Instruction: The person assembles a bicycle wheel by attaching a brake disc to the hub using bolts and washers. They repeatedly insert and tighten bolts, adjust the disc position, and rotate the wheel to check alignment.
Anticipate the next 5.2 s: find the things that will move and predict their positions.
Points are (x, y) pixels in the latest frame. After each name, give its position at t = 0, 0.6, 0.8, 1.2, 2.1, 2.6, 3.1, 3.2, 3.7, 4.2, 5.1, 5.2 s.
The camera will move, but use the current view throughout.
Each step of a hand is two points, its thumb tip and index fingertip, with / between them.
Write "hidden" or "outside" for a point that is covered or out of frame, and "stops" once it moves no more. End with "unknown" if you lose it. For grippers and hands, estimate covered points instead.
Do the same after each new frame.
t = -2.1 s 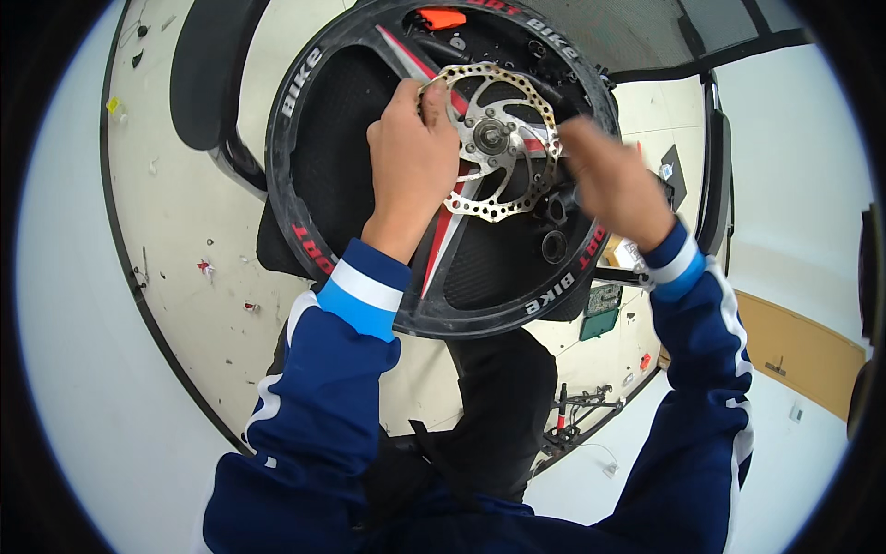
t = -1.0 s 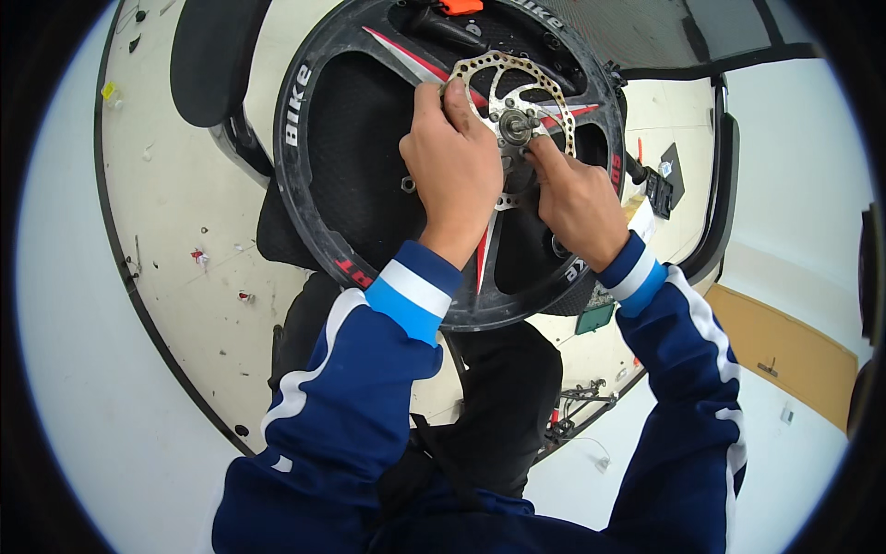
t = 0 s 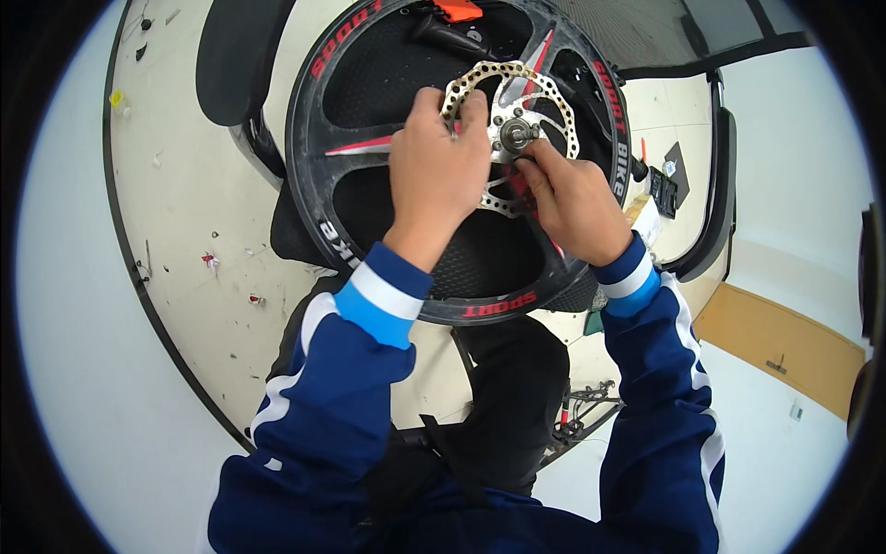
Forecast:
black three-spoke bicycle wheel with brake disc: (464, 150) (461, 151) (458, 153) (455, 155) (452, 153) (469, 149) (480, 142) (480, 143) (483, 133) (810, 349) hidden hidden
left hand: (472, 96)/(459, 118) (488, 103)/(473, 124) (491, 105)/(474, 126) (490, 105)/(474, 125) (487, 101)/(469, 126) (489, 97)/(475, 126) (480, 98)/(462, 124) (470, 91)/(453, 119) (438, 50)/(432, 89) unknown
right hand: (525, 168)/(530, 162) (540, 171)/(543, 160) (542, 176)/(546, 165) (541, 173)/(542, 160) (539, 169)/(539, 155) (523, 171)/(544, 174) (615, 124)/(632, 117) (587, 134)/(594, 132) (544, 77)/(522, 103) unknown

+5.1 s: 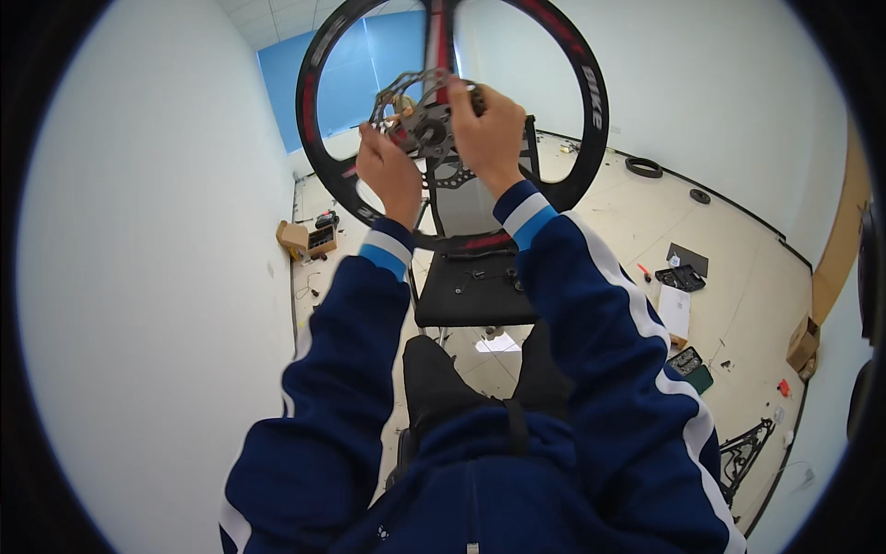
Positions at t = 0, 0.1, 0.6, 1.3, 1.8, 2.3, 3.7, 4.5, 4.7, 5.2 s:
black three-spoke bicycle wheel with brake disc: (448, 122) (436, 112) (472, 157) (494, 264) (469, 215) (432, 217) (384, 198) (538, 195) (617, 259) (622, 290)
left hand: (361, 125)/(391, 149) (365, 154)/(401, 161) (405, 151)/(426, 162) (403, 261)/(385, 270) (386, 242)/(389, 253) (357, 268)/(362, 270) (298, 311)/(334, 296) (319, 381)/(341, 378) (343, 370)/(365, 369) (550, 314)/(547, 301)
right hand: (446, 79)/(455, 111) (410, 91)/(438, 108) (480, 117)/(489, 140) (499, 226)/(503, 242) (473, 176)/(482, 193) (508, 224)/(513, 195) (440, 192)/(442, 178) (573, 210)/(594, 205) (634, 277)/(644, 271) (642, 323)/(654, 323)

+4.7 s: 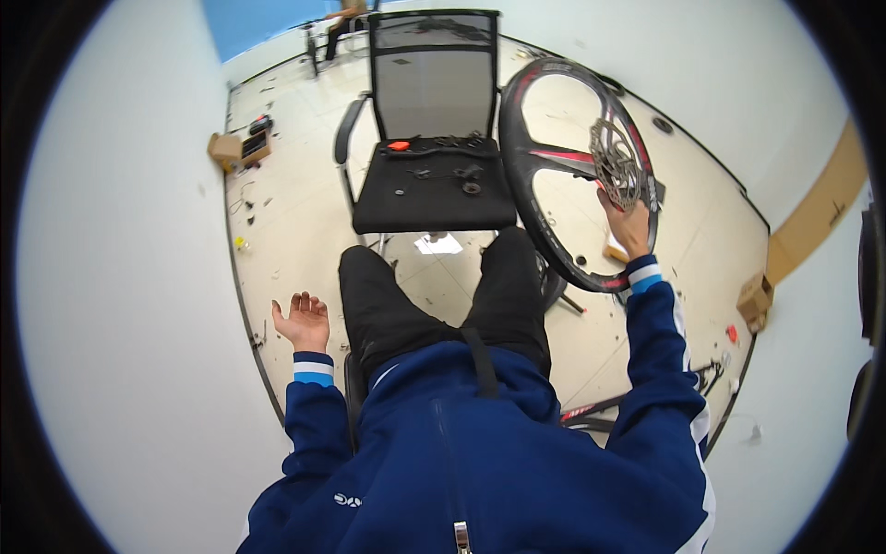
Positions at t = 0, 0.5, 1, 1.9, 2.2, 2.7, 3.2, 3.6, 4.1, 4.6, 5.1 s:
black three-spoke bicycle wheel with brake disc: (581, 172) (582, 205) (564, 185) (434, 183) (436, 182) (425, 197) (423, 197) (422, 194) (420, 182) (420, 182) (426, 195)
black hex key: hidden hidden hidden hidden hidden hidden hidden (476, 150) (446, 195) (441, 177) (436, 164)
left hand: (272, 300)/(295, 295) (516, 239)/(515, 223) (513, 204)/(509, 186) (398, 200)/(387, 197) (412, 195)/(397, 196) (396, 208)/(382, 206) (402, 211)/(386, 214) (412, 212)/(390, 212) (433, 206)/(436, 210) (448, 202)/(443, 204) (369, 214)/(363, 231)
right hand: (601, 194)/(610, 189) (607, 247)/(619, 247) (592, 232)/(606, 231) (463, 183)/(476, 182) (459, 183)/(475, 181) (463, 185)/(461, 179) (453, 184)/(455, 180) (474, 149)/(475, 149) (460, 188)/(460, 185) (442, 165)/(440, 174) (440, 167)/(440, 165)

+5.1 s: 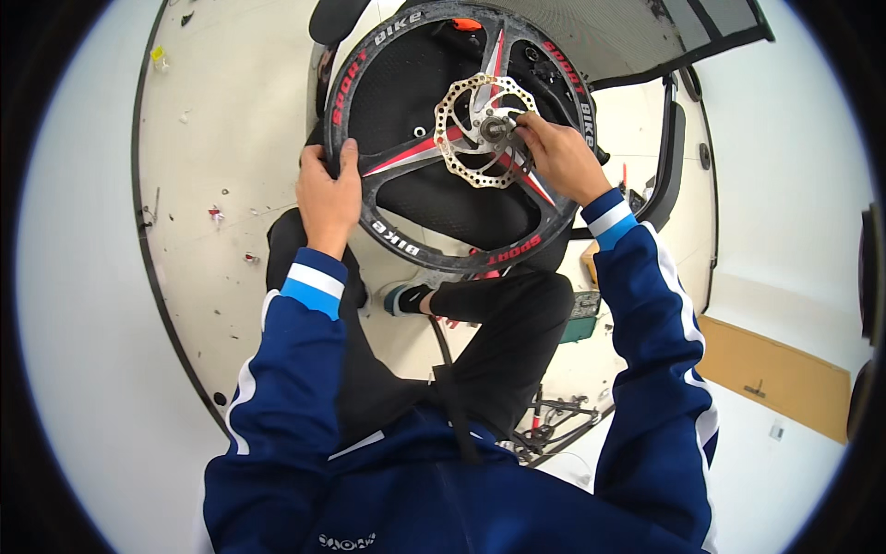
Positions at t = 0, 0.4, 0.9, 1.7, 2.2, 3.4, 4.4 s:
black hex key: (518, 119) (520, 134) (519, 137) (513, 134) (509, 132) (516, 136) (539, 124)
left hand: (352, 141)/(329, 154) (352, 142)/(331, 153) (351, 141)/(356, 138) (344, 143)/(352, 139) (342, 143)/(349, 137) (347, 142)/(349, 139) (352, 125)/(347, 129)
right hand: (523, 133)/(523, 125) (528, 132)/(526, 125) (527, 136)/(526, 129) (526, 139)/(515, 127) (527, 138)/(510, 125) (518, 141)/(529, 139) (570, 91)/(567, 96)

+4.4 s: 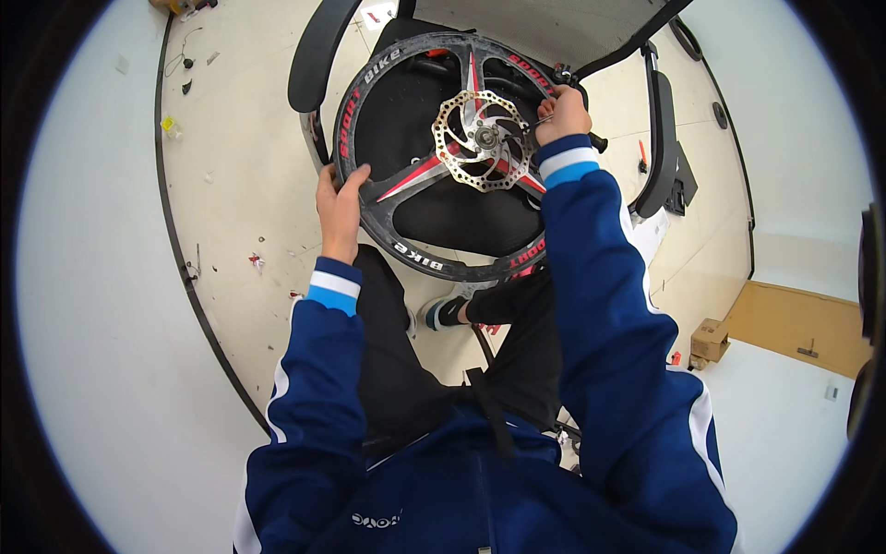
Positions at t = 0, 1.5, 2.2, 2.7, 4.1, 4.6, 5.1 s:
black three-spoke bicycle wheel with brake disc: (461, 152) (462, 155) (459, 152) (469, 153) (465, 151) (505, 114) (486, 151)
black hex key: (534, 125) (504, 122) (540, 165) hidden (430, 300) stops
left hand: (361, 163)/(358, 167) (474, 102)/(455, 110) (464, 95)/(445, 99) (408, 176)/(400, 177) (437, 149)/(437, 153) (470, 127)/(467, 131) (449, 148)/(439, 152)
right hand: (555, 87)/(554, 92) (527, 66)/(524, 78) (569, 115)/(578, 134) (549, 185)/(565, 171) (503, 148)/(493, 145) (559, 137)/(546, 126) (535, 154)/(523, 149)

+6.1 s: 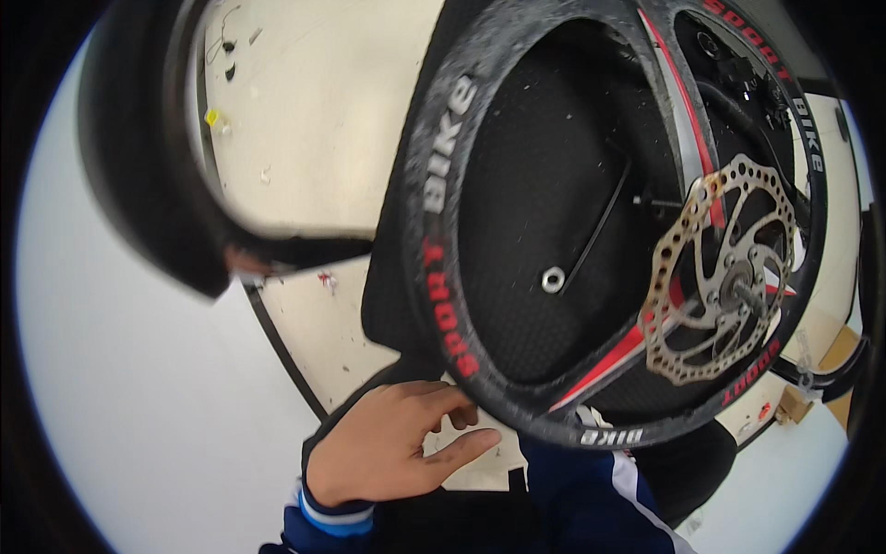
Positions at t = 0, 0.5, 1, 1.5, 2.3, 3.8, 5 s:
black three-spoke bicycle wheel with brake disc: (637, 229) (637, 229) (637, 229) (637, 229) (666, 239) (675, 244) (699, 292)
black hex key: (519, 408) (514, 405) (661, 495) (783, 359) (766, 261) (786, 282) (815, 314)
left hand: (496, 437)/(466, 427) (466, 455)/(468, 458) (644, 465)/(643, 444) (724, 329)/(720, 275) (701, 197)/(669, 178) (703, 196)/(657, 205) (769, 239)/(752, 189)
right hand: (501, 323)/(506, 326) (513, 404)/(523, 398) (664, 479)/(675, 467) (771, 308)/(757, 296) (755, 233)/(757, 226) (786, 271)/(780, 259) unknown

